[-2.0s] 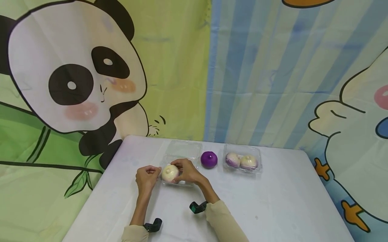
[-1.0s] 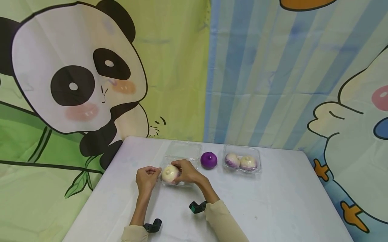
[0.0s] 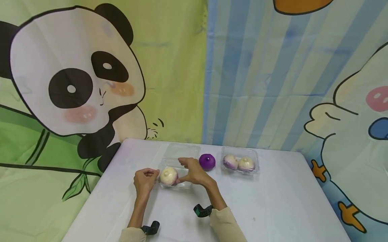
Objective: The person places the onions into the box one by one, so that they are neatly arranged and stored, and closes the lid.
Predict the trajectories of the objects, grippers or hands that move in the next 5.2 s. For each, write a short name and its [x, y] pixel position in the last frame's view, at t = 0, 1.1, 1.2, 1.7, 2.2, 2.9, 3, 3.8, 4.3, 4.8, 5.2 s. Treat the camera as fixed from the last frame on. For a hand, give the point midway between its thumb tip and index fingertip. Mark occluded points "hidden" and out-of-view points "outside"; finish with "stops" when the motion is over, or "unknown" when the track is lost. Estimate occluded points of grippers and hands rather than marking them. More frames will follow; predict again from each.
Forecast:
right hand: [175, 171] [188, 163] [190, 162] [199, 159] [202, 159] stops

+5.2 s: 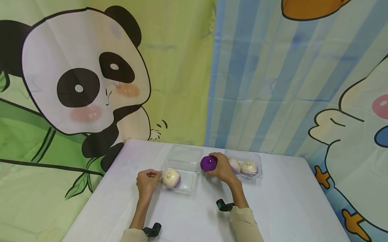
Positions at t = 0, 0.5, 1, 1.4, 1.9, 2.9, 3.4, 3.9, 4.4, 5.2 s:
purple onion: [209, 164] [208, 165] [204, 165] [202, 166] [197, 167] [189, 172] stops
right hand: [206, 165] [205, 166] [201, 167] [199, 167] [194, 169] [186, 174] stops

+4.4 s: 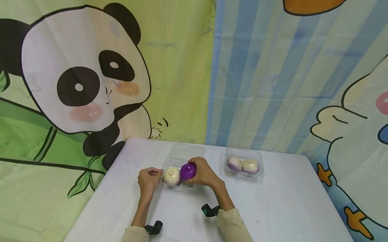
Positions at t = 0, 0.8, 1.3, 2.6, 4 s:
right hand: [185, 174] [185, 174] [185, 177] [187, 177] [203, 159]

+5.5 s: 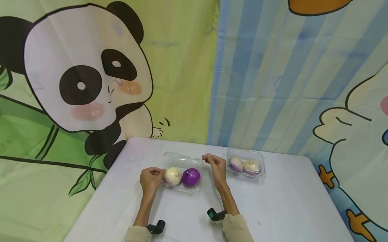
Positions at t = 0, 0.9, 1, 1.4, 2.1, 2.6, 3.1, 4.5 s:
left hand: [161, 172] [158, 171] [157, 172] [159, 178] [160, 184] stops
right hand: [204, 157] [197, 165] [197, 165] [197, 165] [198, 163] [201, 183] [196, 191] [196, 191]

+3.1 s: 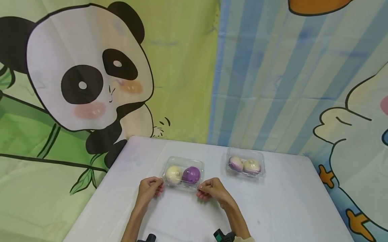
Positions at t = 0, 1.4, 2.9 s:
white onion with purple base: [174, 175] [174, 175] [182, 159]
purple onion: [192, 175] [192, 176] [198, 159]
clear plastic clamshell box: [183, 174] [183, 174] [190, 158]
left hand: [161, 183] [161, 183] [171, 165]
right hand: [196, 190] [196, 190] [203, 171]

